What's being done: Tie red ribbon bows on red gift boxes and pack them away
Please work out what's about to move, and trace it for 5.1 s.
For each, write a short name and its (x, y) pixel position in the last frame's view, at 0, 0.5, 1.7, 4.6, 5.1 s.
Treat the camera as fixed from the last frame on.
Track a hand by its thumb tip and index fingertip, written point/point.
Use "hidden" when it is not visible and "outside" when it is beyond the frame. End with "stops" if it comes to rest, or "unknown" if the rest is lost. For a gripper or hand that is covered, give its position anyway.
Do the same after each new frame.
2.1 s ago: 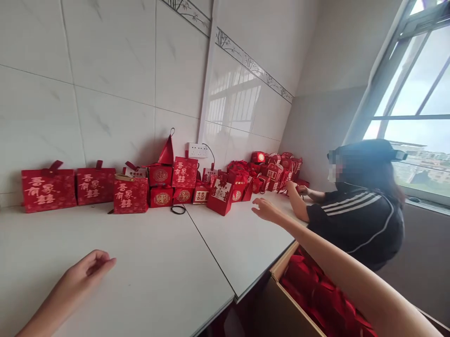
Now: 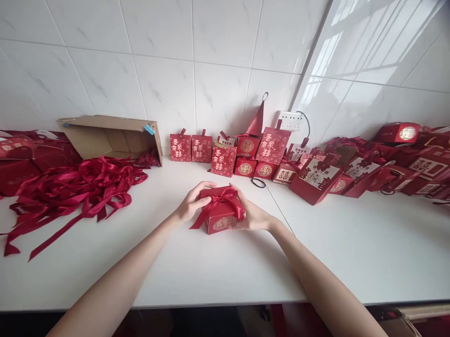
red gift box with ribbon bow and round gold emblem: (221, 210) (217, 198) (221, 196) hidden hidden
red and white tapered gift box with window: (316, 179) (316, 179) (316, 179) (316, 179) (303, 177)
left hand: (213, 197)/(216, 187) (211, 190)/(208, 177) (209, 190)/(206, 194) (218, 199)/(216, 200) (211, 192)/(215, 198)
right hand: (228, 229)/(226, 185) (228, 220)/(231, 179) (237, 196)/(242, 203) (448, 276)/outside (311, 171)/(309, 166)

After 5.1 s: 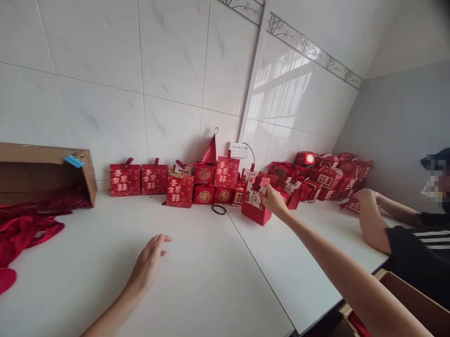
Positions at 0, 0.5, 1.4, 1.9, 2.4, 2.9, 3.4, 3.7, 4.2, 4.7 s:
red and white tapered gift box with window: (257, 201) (173, 294) (175, 271) (170, 276) (169, 276) (174, 277) (173, 276) (189, 246) (191, 225) (196, 235)
right hand: (261, 195)/(259, 191) (179, 244)/(179, 227) (186, 239)/(190, 227) (181, 244)/(185, 244) (182, 245)/(182, 247) (183, 239)/(183, 244) (180, 238)/(182, 244) (207, 212)/(210, 216) (219, 204)/(210, 206) (204, 217)/(201, 225)

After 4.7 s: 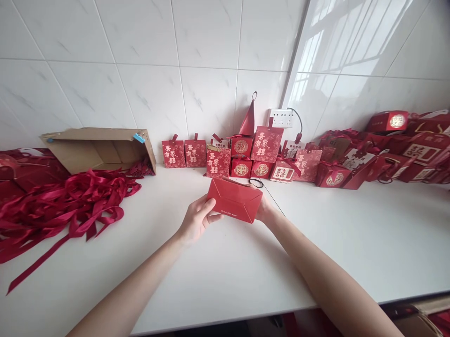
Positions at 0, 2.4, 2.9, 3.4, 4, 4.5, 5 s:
red gift box with ribbon bow and cream label: (283, 170) (283, 170) (283, 170) (283, 170) (279, 169) (293, 189) (218, 198)

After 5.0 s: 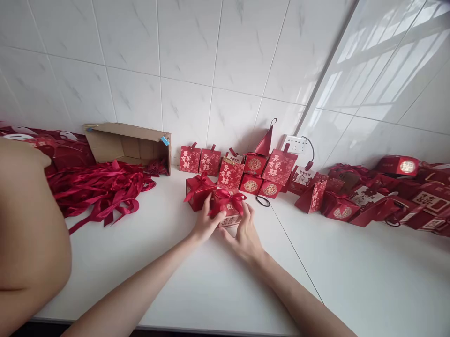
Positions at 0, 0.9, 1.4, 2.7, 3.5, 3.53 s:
left hand: (224, 209)/(213, 190) (211, 195)/(214, 196) (226, 212)/(219, 222) (223, 208)/(217, 214) (221, 211)/(212, 219) (221, 211)/(212, 219)
right hand: (223, 224)/(239, 199) (238, 231)/(246, 193) (238, 227)/(248, 193) (253, 207)/(245, 215) (249, 208)/(251, 217) (249, 208)/(251, 217)

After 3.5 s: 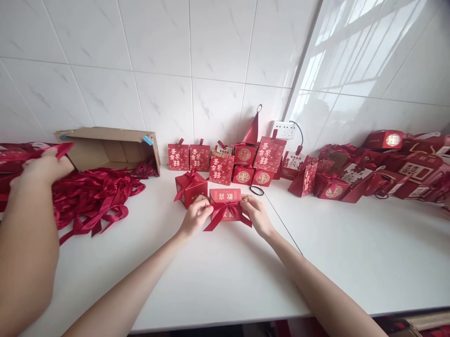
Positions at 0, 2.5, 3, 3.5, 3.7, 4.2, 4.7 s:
red gift box with ribbon bow and cream label: (226, 205) outside hidden hidden hidden hidden hidden
red gift box with ribbon bow, gold emblem and gold lettering: (191, 188) (191, 188) (191, 188) (194, 189) (201, 191) (213, 207) (219, 209)
right hand: (241, 198)/(244, 207) outside unknown

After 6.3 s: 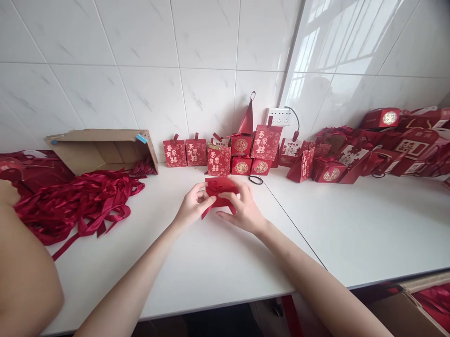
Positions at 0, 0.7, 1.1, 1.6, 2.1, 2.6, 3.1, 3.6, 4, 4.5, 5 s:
red gift box with ribbon bow, gold emblem and gold lettering: (221, 193) (222, 197) (221, 201) (219, 204) (218, 204) (219, 204) stops
left hand: (217, 197)/(213, 186) (226, 212)/(213, 180) (218, 210)/(219, 192) (215, 200)/(217, 201) (217, 199)/(216, 202) (215, 199)/(216, 201) (214, 198)/(213, 195) (210, 195)/(210, 196) (210, 193)/(210, 194) (209, 193)/(206, 195) (208, 191)/(206, 184)
right hand: (217, 210)/(220, 195) (223, 204)/(218, 203) (218, 214)/(215, 212) (215, 219)/(212, 218) (213, 223)/(209, 223) (234, 195)/(235, 205) (232, 196)/(235, 199) (229, 192)/(235, 200) (231, 188)/(237, 197) (232, 188)/(239, 197) (224, 226)/(230, 177)

